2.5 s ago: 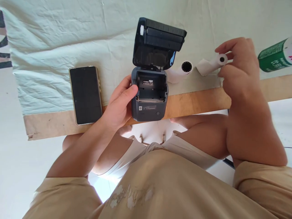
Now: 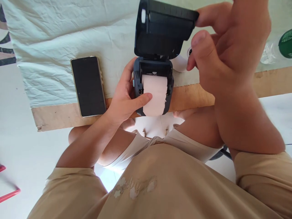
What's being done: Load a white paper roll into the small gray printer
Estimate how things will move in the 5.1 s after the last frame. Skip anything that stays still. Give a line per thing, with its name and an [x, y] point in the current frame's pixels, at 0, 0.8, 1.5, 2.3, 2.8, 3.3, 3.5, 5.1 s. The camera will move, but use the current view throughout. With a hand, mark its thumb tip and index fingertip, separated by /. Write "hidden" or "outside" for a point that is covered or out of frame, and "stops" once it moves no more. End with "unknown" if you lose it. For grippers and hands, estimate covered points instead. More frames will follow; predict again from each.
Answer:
white paper roll with narrow core: [155, 86] [156, 101] [154, 106] [158, 107] [148, 105] [159, 85] [157, 87] [229, 42]
left hand: [153, 93]/[143, 60] [152, 97]/[141, 64] [141, 92]/[139, 59] [124, 65]/[148, 66] [116, 61]/[139, 80] [147, 79]/[149, 74] [153, 86]/[150, 75] [136, 76]/[146, 75]
right hand: [193, 36]/[182, 12] [171, 86]/[163, 83] [161, 90]/[149, 77] [163, 89]/[154, 64] [156, 96]/[146, 65] [187, 52]/[175, 53] [161, 81]/[150, 71] [237, 26]/outside

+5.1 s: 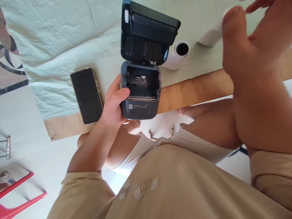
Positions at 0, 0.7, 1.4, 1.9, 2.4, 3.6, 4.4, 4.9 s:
white paper roll with wide black core: [177, 55] [179, 45] [176, 58] [179, 57] [151, 74] [145, 94] [145, 107] [144, 111]
left hand: [125, 81]/[136, 79] [126, 87]/[138, 80] [124, 82]/[137, 78] [121, 81]/[137, 78] [106, 80]/[135, 78] [138, 98]/[133, 66] [141, 103]/[134, 75] [135, 94]/[134, 76]
right hand: [221, 13]/outside [175, 58]/[179, 9] [175, 57]/[174, 53] [175, 47]/[172, 44] [157, 85]/[154, 78] [159, 54]/[159, 30] [149, 98]/[149, 81] [146, 102]/[140, 68]

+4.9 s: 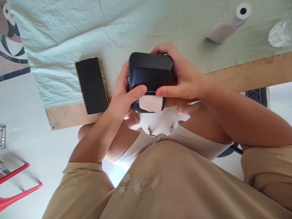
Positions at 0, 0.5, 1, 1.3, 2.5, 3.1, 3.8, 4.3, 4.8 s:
small gray printer: [150, 80] [149, 80] [148, 76] [148, 76] [155, 79] [149, 75] [150, 76] [150, 74] [151, 74]
white paper roll with wide black core: [151, 103] [150, 103] [151, 97] [149, 97] [157, 82] [208, 27] [180, 55] stops
left hand: [144, 83]/[143, 66] [143, 84]/[142, 66] [124, 58]/[141, 64] [119, 57]/[140, 66] [144, 80]/[149, 61] [137, 70]/[144, 67] [139, 71]/[145, 64] [139, 67]/[145, 65] [140, 66]/[146, 65]
right hand: [154, 93]/[149, 59] [153, 92]/[148, 59] [153, 84]/[148, 50] [152, 91]/[145, 50] [157, 82]/[152, 69] [190, 39]/[198, 29] [192, 50]/[197, 24] [217, 35]/outside [249, 19]/outside

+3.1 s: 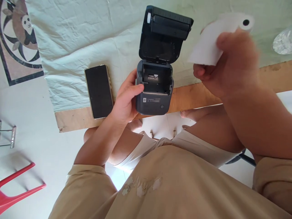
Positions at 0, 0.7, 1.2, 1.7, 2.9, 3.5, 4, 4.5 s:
white paper roll with narrow core: [244, 24] [244, 24] [244, 24] [244, 24] [232, 28] [162, 73] [159, 81] [157, 90]
white paper roll with wide black core: [212, 41] [185, 65] stops
left hand: [143, 79]/[149, 75] [145, 80]/[151, 72] [146, 76]/[151, 73] [146, 75]/[152, 73] [146, 76]/[150, 71] [144, 77]/[149, 74] [144, 77]/[148, 74] [153, 95]/[142, 63]
right hand: [195, 51]/[202, 41] [196, 60]/[201, 36] [221, 44]/[234, 7] [253, 29]/outside [233, 28]/outside [167, 78]/[151, 76] [166, 73]/[159, 82] [162, 96]/[165, 93]

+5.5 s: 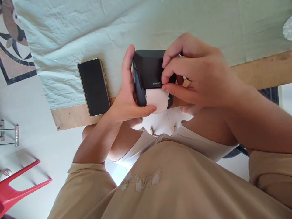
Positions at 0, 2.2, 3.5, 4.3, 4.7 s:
white paper roll with narrow core: [157, 98] [153, 78] [256, 4] [229, 17] [229, 17]
white paper roll with wide black core: [183, 54] [183, 54] [183, 54] [189, 45] [218, 12]
left hand: [151, 119]/[132, 45] [139, 74]/[144, 61] [135, 69]/[144, 62] [137, 71]/[145, 63] [137, 71]/[145, 63]
right hand: [166, 82]/[166, 85] [203, 34]/[177, 48] [226, 34]/[244, 4] [181, 61]/[177, 27] [170, 62]/[167, 30]

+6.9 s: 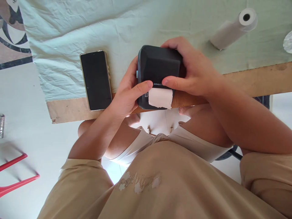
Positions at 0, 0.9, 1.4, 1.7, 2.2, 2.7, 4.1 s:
white paper roll with narrow core: [237, 27] [237, 27] [237, 27] [237, 27] [237, 27] [237, 27] [230, 29]
white paper roll with wide black core: [161, 97] [156, 99] [160, 76] [161, 77] [161, 77] [164, 86] [194, 60]
left hand: [150, 76]/[152, 59] [138, 61]/[145, 68] [147, 65]/[154, 55] [149, 65]/[158, 52] [147, 64]/[158, 52] [149, 67]/[163, 61] [145, 65]/[153, 61]
right hand: [158, 82]/[156, 54] [161, 94]/[154, 50] unknown

